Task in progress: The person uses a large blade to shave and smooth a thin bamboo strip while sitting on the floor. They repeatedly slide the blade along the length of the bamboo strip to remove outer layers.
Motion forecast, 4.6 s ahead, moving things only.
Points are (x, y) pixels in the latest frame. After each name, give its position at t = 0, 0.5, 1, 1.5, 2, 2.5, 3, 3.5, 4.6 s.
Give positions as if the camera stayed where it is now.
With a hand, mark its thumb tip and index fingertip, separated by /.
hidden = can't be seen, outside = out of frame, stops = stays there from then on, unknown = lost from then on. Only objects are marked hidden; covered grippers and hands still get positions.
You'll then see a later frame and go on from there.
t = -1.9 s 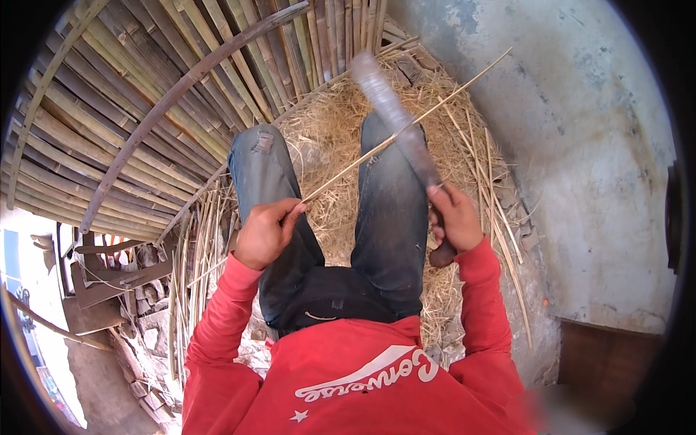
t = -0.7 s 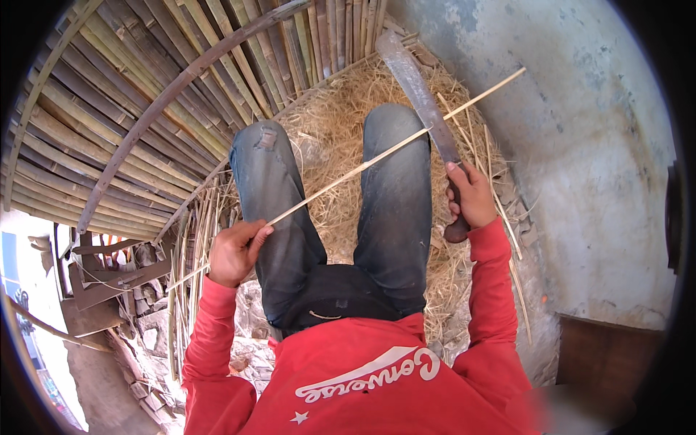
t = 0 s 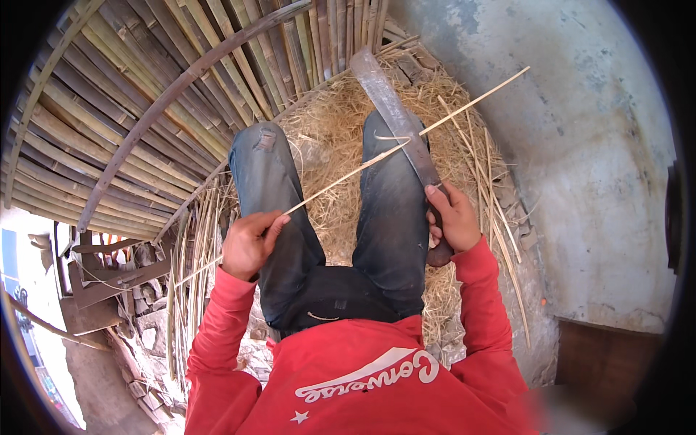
large machete with dark handle: (412, 147) (437, 127) (445, 132) (449, 132) (437, 149) (467, 127) (417, 136) (444, 134) (415, 151)
thin bamboo strip: (350, 175) (342, 171) (337, 170) (355, 180) (344, 184) (341, 186) (337, 187) (340, 189) (351, 192)
left hand: (286, 223)/(281, 219) (285, 219)/(281, 218) (288, 216)/(271, 186) (373, 172)/(369, 167) (321, 206)/(328, 184) (302, 218)/(318, 195) (306, 218)/(324, 191) (319, 210)/(332, 190) (353, 198)/(355, 183)
right hand: (433, 184)/(433, 196) (448, 176)/(442, 190) (444, 170)/(444, 180) (447, 191)/(446, 193) (437, 189)/(439, 184) (459, 158)/(469, 130) (431, 171)/(437, 138) (442, 171)/(448, 137) (424, 197)/(426, 162)

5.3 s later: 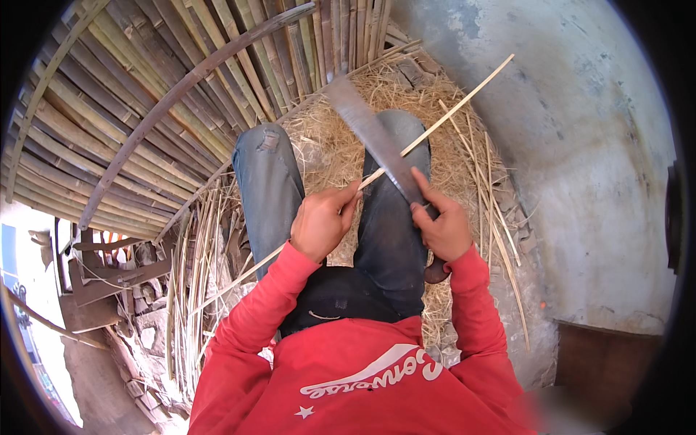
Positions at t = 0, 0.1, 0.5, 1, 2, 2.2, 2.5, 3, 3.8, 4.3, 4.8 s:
large machete with dark handle: (395, 165) (399, 162) (395, 162) (421, 153) (448, 139) (440, 140) (454, 136) (444, 134) (430, 144) (436, 144) (389, 177)
thin bamboo strip: (357, 189) (354, 188) (355, 190) (353, 191) (336, 193) (335, 193) (337, 193) (338, 187) (349, 186) stops
left hand: (356, 197)/(355, 185) (348, 199)/(347, 187) (351, 201)/(351, 187) (353, 197)/(351, 186) (304, 219)/(304, 205) (303, 219)/(302, 206) (309, 216)/(307, 207) (316, 209)/(313, 202) (322, 207)/(318, 201) (336, 201)/(331, 196) (346, 196)/(341, 194)
right hand: (420, 205)/(420, 170) (425, 200)/(426, 165) (425, 198)/(428, 162) (427, 202)/(431, 167) (448, 176)/(458, 146) (448, 174)/(456, 142) (457, 169)/(468, 140) (448, 169)/(459, 138) (435, 178)/(442, 146) (437, 182)/(446, 151) (413, 212)/(413, 177)

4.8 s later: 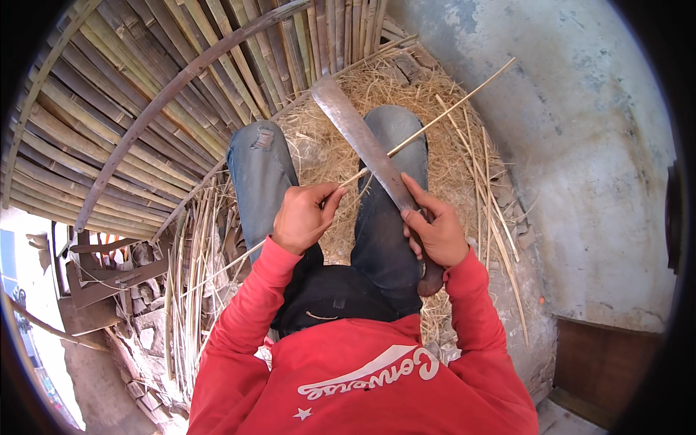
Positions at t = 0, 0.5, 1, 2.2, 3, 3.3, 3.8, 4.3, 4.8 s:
large machete with dark handle: (386, 174) (426, 133) (413, 141) (399, 159) (423, 153) (405, 156) (383, 168) (372, 174) (367, 187)
thin bamboo strip: (348, 182) (355, 180) (354, 177) (351, 183) (352, 176) (351, 173) (343, 181) (346, 182) (371, 179)
left hand: (342, 193)/(337, 192) (340, 192)/(334, 185) (359, 157)/(351, 161) (317, 205)/(323, 194) (334, 192)/(332, 185) (321, 196)/(324, 184) (288, 219)/(300, 198) (311, 215)/(302, 198) (347, 204)/(345, 222)
right hand: (410, 210)/(410, 173) (426, 171)/(438, 137) (417, 180)/(426, 144) (420, 198)/(425, 162) (425, 196)/(431, 160) (425, 193)/(428, 158) (416, 201)/(417, 166) (411, 209)/(416, 170) (401, 220)/(428, 200)

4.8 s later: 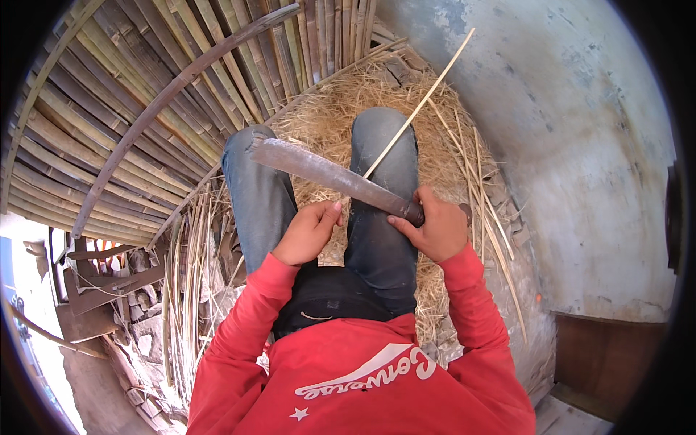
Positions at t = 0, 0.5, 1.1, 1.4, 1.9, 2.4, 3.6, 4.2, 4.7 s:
large machete with dark handle: (359, 188) (396, 126) (361, 160) (369, 156) (378, 135) (357, 171) (378, 142) (431, 93) (481, 90)
thin bamboo strip: (362, 181) (356, 186) (348, 190) (353, 193) (348, 191) (354, 191) (350, 191) (331, 207) (314, 223)
left hand: (340, 205)/(338, 223) (312, 231)/(306, 252) (291, 247)/(286, 268) (296, 245)/(293, 267) (293, 245)/(291, 266) (303, 243)/(299, 263) (288, 255)/(284, 275) (273, 262)/(269, 282) (251, 280)/(248, 298)
right hand: (392, 220)/(419, 199) (408, 173)/(427, 183) (395, 183)/(420, 182) (407, 180)/(425, 187) (402, 180)/(425, 184) (396, 191)/(418, 190) (413, 169)/(433, 174) (441, 129)/(459, 141) (483, 119)/(487, 136)

